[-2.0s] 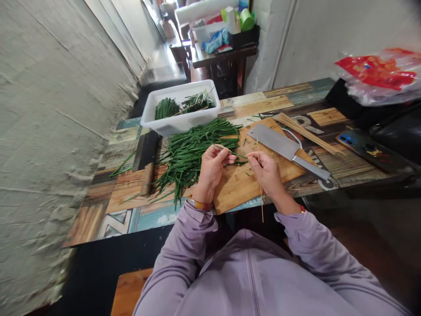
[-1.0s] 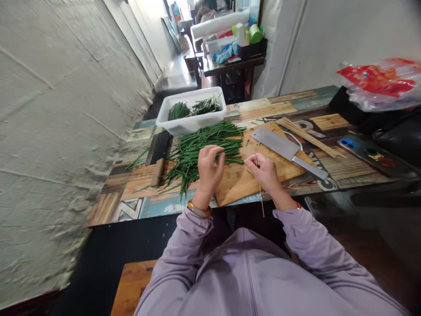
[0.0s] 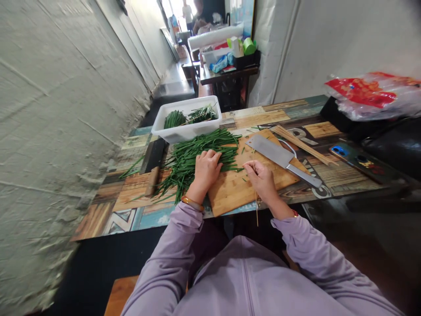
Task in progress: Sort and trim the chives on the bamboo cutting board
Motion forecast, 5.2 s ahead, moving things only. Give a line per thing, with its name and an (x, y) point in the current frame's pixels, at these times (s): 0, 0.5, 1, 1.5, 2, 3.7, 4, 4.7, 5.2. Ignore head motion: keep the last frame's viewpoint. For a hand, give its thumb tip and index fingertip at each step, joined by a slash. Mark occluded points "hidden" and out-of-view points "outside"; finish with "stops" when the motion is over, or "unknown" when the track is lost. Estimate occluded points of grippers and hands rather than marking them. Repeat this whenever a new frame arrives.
thin bamboo skewer: (255, 191) (256, 192) (255, 193) (256, 194) (256, 192) hidden (254, 173) stops
left hand: (221, 164)/(222, 157) (225, 150)/(224, 146) (219, 145)/(219, 144) (210, 141)/(213, 137) (212, 174)/(213, 157) (220, 152)/(221, 153) (223, 153)/(224, 153) (212, 148)/(217, 139) (227, 154)/(230, 156)

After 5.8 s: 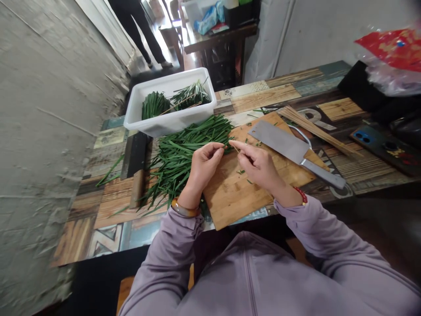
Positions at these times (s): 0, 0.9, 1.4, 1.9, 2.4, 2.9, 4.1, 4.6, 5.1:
thin bamboo skewer: (257, 172) (255, 171) (255, 171) (255, 171) (256, 171) (256, 171) (268, 208) stops
green chive leaf: (224, 147) (223, 149) (224, 149) (224, 149) (225, 152) (225, 152) (238, 168) (232, 170) (221, 174)
left hand: (225, 150)/(226, 150) (224, 150)/(226, 152) (224, 151)/(226, 153) (223, 151)/(228, 152) (222, 151)/(225, 152) (222, 151)/(226, 154) (240, 166)/(242, 168) (231, 173)/(232, 172) (184, 197)/(187, 187)
right hand: (239, 155)/(226, 144) (233, 156)/(224, 150) (233, 156)/(224, 152) (233, 156)/(224, 152) (232, 155)/(228, 155) (231, 155)/(229, 158) (243, 167)/(244, 162) (239, 170)/(236, 164) (243, 170)/(237, 165)

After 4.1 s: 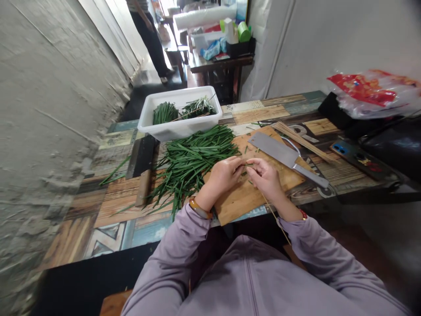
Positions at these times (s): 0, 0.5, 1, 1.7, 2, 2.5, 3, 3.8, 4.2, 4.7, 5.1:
thin bamboo skewer: (268, 204) (264, 205) (267, 207) (266, 206) (264, 206) (263, 205) (262, 206) (263, 212) stops
green chive leaf: (241, 169) (235, 171) (226, 174) (236, 172) (233, 173) stops
left hand: (243, 167)/(244, 169) (235, 173)/(235, 173) (192, 193)/(194, 185) (235, 175)/(233, 179) (232, 175)/(231, 180) (233, 178)/(235, 177) stops
right hand: (246, 168)/(245, 164) (242, 171)/(239, 166) (245, 171)/(240, 167) (242, 175)/(238, 168) (241, 175)/(236, 171) (240, 176)/(235, 172) stops

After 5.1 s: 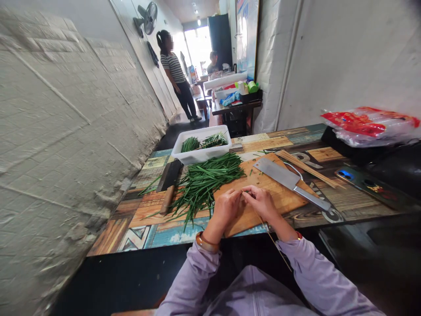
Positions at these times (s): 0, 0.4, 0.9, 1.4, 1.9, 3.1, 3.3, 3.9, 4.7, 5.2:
thin bamboo skewer: (268, 232) (267, 231) (267, 230) (268, 227) (267, 226) (266, 226) (265, 225) (268, 224) stops
green chive leaf: (241, 193) (241, 194) (235, 192) stops
left hand: (240, 195)/(242, 196) (240, 195)/(241, 195) (226, 181)/(229, 180) (224, 169)/(226, 168) (221, 172)/(223, 174) (235, 189)/(229, 169) (232, 186)/(229, 169) (234, 179)/(234, 172) (226, 179)/(233, 171) (228, 177)/(231, 179)

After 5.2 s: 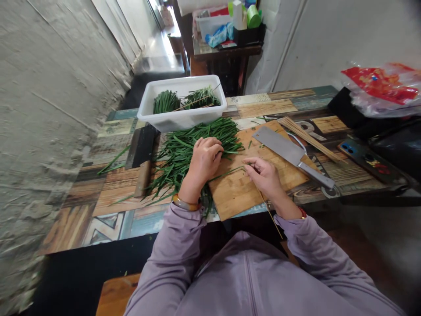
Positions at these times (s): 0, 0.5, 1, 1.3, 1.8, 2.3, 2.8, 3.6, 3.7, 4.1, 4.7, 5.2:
thin bamboo skewer: (266, 203) (267, 201) (268, 202) (268, 201) (268, 201) (268, 199) (269, 206) (263, 199) (266, 198) (266, 195) (274, 199) (272, 196)
green chive leaf: (227, 173) (236, 167) (237, 169) (238, 168) (238, 168) (239, 167) (239, 167) (245, 167) (245, 167) (245, 168) (227, 176) (235, 170)
green chive leaf: (228, 153) (238, 154) (242, 157) (242, 157) (241, 157) (241, 157) (240, 157) (248, 159) (248, 158) (246, 161) (228, 173) (235, 168)
left hand: (220, 152)/(224, 154) (231, 156)/(235, 158) (238, 157)/(242, 160) (238, 159)/(242, 159) (237, 158)/(240, 160) (238, 158)/(240, 161) (238, 158)/(241, 161) (245, 166)/(250, 162) (243, 162)/(247, 163) (243, 164)/(240, 167) (197, 158)/(201, 156) (229, 167)/(233, 168)
right hand: (244, 166)/(241, 163) (243, 169)/(239, 164) (246, 165)/(241, 162) (247, 165)/(242, 161) (246, 166)/(241, 160) (245, 166)/(243, 160) (245, 166)/(245, 149) (252, 159)/(249, 157) (255, 158)/(249, 156) (248, 160)/(249, 160) (247, 166)/(248, 165) (242, 168)/(241, 167)

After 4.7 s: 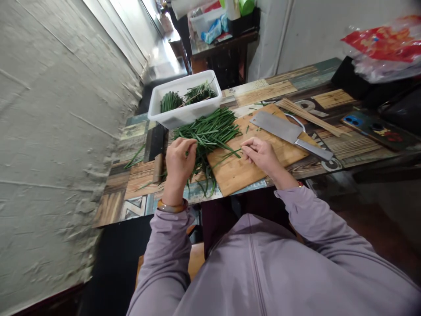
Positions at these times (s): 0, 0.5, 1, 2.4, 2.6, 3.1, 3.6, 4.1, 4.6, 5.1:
thin bamboo skewer: (268, 174) (267, 172) (266, 174) (265, 176) (265, 177) (264, 176) (263, 175) (264, 175) (262, 172) (260, 182)
green chive leaf: (225, 158) (232, 153) (235, 147) (236, 150) (236, 150) (236, 151) (236, 149) (236, 149) (238, 150) (242, 152)
green chive leaf: (226, 155) (232, 151) (235, 146) (236, 149) (236, 150) (236, 150) (236, 148) (236, 148) (238, 148) (242, 151)
green chive leaf: hidden hidden (237, 133) (237, 139) (237, 139) (237, 140) (236, 136) (236, 137) (240, 141) (242, 145)
left hand: (197, 144)/(200, 143) (228, 152)/(232, 153) (234, 137)/(235, 138) (236, 142)/(239, 141) (236, 142)/(239, 142) (234, 142)/(239, 141) (233, 142)/(238, 141) (233, 142)/(236, 144) (237, 145)/(241, 146) (243, 148)/(246, 153)
right hand: (241, 146)/(243, 147) (238, 150)/(238, 150) (244, 143)/(243, 144) (243, 146)/(239, 142) (243, 145)/(239, 142) (242, 145)/(238, 143) (241, 146)/(240, 135) (241, 146)/(237, 138) (242, 146)/(243, 142) (242, 146)/(245, 143)

